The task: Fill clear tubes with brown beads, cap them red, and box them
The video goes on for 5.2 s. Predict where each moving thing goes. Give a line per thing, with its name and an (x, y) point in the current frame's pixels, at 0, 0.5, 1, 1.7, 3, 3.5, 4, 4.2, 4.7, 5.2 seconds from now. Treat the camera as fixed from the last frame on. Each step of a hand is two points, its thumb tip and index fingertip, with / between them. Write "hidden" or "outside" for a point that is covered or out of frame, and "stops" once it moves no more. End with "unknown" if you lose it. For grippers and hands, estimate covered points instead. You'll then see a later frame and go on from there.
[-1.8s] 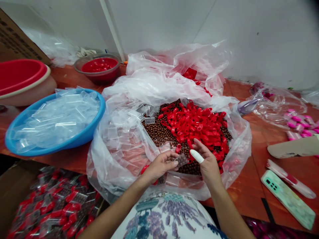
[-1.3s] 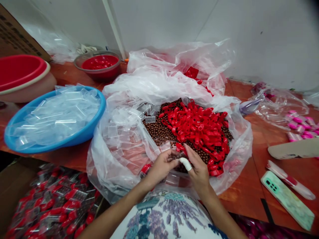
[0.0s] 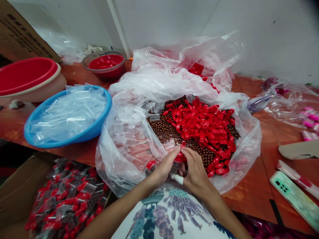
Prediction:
clear plastic tube: (175, 167) (174, 173) (164, 172) stops
red plastic cap: (180, 157) (177, 166) (162, 165) (162, 165) (162, 165) (162, 165) (162, 165) (162, 165) (162, 165) hidden
red plastic cap with open flip lid: hidden hidden hidden (186, 148) (162, 146) (125, 100) hidden hidden hidden hidden
red plastic cap: hidden hidden hidden (182, 157) (184, 153) (185, 155) (187, 157) (190, 162) (199, 157) (211, 159)
left hand: (179, 147)/(185, 166) (179, 157)/(183, 151) (153, 159)/(154, 159) (129, 143)/(132, 141) (161, 153)/(163, 146) (126, 101)/(129, 100) (124, 98)/(124, 96) (138, 141)/(141, 142) (169, 148)/(172, 142) unknown
right hand: (181, 171)/(182, 151) (176, 179)/(175, 160) (190, 151)/(189, 145) (188, 150)/(186, 143) (188, 147)/(186, 139) unknown

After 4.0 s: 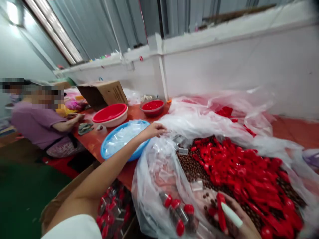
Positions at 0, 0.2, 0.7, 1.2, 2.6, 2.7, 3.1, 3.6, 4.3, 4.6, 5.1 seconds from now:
clear plastic tube: (197, 186) (197, 186) (200, 187) hidden (223, 200) (221, 199) (215, 209) (207, 207) (210, 217) (201, 218) (197, 221)
red plastic cap: (221, 209) (226, 217) (239, 216) (259, 226) (232, 199) (230, 199) (219, 200) (214, 198) (213, 205) (203, 204) (191, 204)
left hand: (167, 134)/(167, 132) (170, 172)/(172, 173) (199, 191)/(202, 184) unknown
right hand: (225, 211)/(222, 198) (224, 211)/(221, 200) (236, 209)/(234, 198) (256, 218)/(254, 204) (238, 213)/(232, 194) (230, 214)/(230, 192) (216, 218)/(219, 195) (231, 214)/(226, 205) (216, 223)/(213, 198) (203, 230)/(204, 199) (234, 223)/(219, 207)

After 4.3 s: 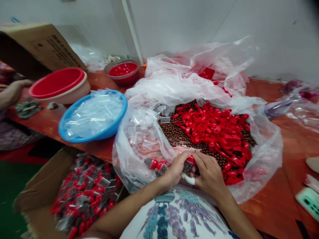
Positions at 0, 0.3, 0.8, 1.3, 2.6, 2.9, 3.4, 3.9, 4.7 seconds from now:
clear plastic tube: (188, 167) (181, 170) (177, 172) (177, 172) (177, 172) (177, 172) (177, 172) hidden hidden
red plastic cap: (190, 159) (182, 160) (172, 162) hidden hidden hidden hidden hidden hidden
clear plastic tube: hidden hidden hidden (181, 149) (201, 160) (204, 159) (204, 159) (201, 161) (190, 170)
red plastic cap: hidden hidden hidden hidden (229, 157) (225, 161) (216, 162) (207, 153) (191, 160)
left hand: (191, 154)/(198, 161) (175, 148)/(181, 147) (153, 143)/(155, 138) (182, 158)/(187, 156) (202, 167)/(205, 159) (207, 167)/(206, 161) (205, 159)/(206, 156) (203, 162)/(204, 157) (192, 152)/(201, 160)
right hand: (192, 171)/(191, 154) (182, 178)/(183, 156) (205, 167)/(195, 159) (212, 169)/(203, 160) (230, 164)/(229, 156) (226, 163)/(224, 155) (217, 161)/(215, 153) (212, 164)/(208, 153) (193, 175)/(196, 158)

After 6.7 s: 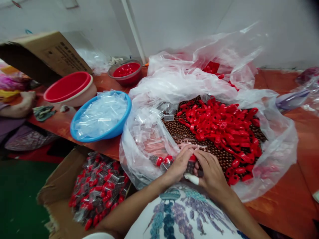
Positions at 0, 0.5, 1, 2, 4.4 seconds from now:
clear plastic tube: (190, 167) (178, 170) hidden hidden hidden
red plastic cap: (192, 159) (173, 163) hidden hidden hidden
bunch of red-capped bead tubes: (162, 162) (168, 169) (167, 167) (165, 151) hidden
left hand: (192, 149)/(198, 146) (159, 181)/(166, 155) (162, 171)/(168, 157) (168, 150)/(166, 139) (198, 166)/(202, 162)
right hand: (194, 172)/(194, 152) (181, 180)/(175, 159) (177, 176)/(169, 156) (166, 155)/(171, 136) (214, 187)/(203, 184)

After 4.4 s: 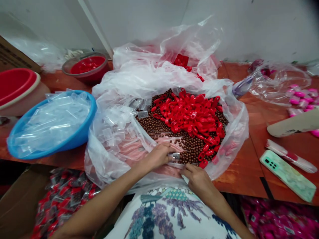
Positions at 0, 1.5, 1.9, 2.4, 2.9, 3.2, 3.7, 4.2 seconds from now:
clear plastic tube: (174, 157) (176, 145) (173, 144) (174, 146) (167, 147) (167, 146) (172, 148) (171, 146)
red plastic cap with open flip lid: hidden hidden hidden (191, 136) (158, 136) (157, 137) (158, 138) (160, 138)
red plastic cap: hidden hidden hidden hidden hidden (173, 126) (176, 141) (176, 142)
left hand: (174, 158)/(178, 154) (175, 147)/(175, 141) (170, 144)/(171, 138) (171, 146)/(172, 141) (163, 145)/(164, 140) (162, 146)/(163, 141) (169, 148)/(171, 143) (171, 150)/(171, 144)
right hand: (190, 174)/(180, 174) (198, 145)/(191, 140) (189, 131)/(184, 124) (187, 138)/(190, 134) (180, 135)/(176, 130) (173, 130)/(170, 126) (179, 145)/(177, 138) (178, 150)/(175, 141)

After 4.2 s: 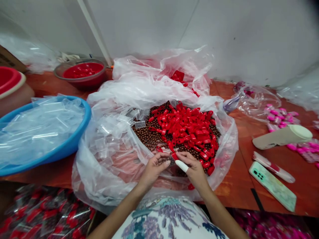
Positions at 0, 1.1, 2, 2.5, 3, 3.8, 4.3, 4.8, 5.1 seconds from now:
clear plastic tube: (168, 158) (168, 174) (164, 181) (154, 181) stops
red plastic cap with open flip lid: (159, 150) hidden (165, 157) (165, 147) (83, 83) hidden hidden hidden hidden
red plastic cap: (174, 155) (166, 161) (166, 171) (146, 180) stops
clear plastic tube: hidden hidden hidden hidden hidden hidden (143, 131) (153, 143) (155, 149)
left hand: (170, 163)/(170, 157) (162, 153)/(174, 159) (166, 161)/(170, 155) (161, 151)/(162, 148) (81, 76)/(86, 83) (122, 141)/(128, 140) (143, 135)/(146, 128) (153, 142)/(158, 140) (155, 152)/(162, 151)
right hand: (177, 163)/(175, 154) (169, 180)/(167, 164) (167, 186)/(167, 164) (165, 183)/(158, 173) (172, 180)/(162, 175) (175, 180)/(160, 176) (184, 175)/(173, 168) (200, 165)/(194, 157) (199, 164)/(192, 156)

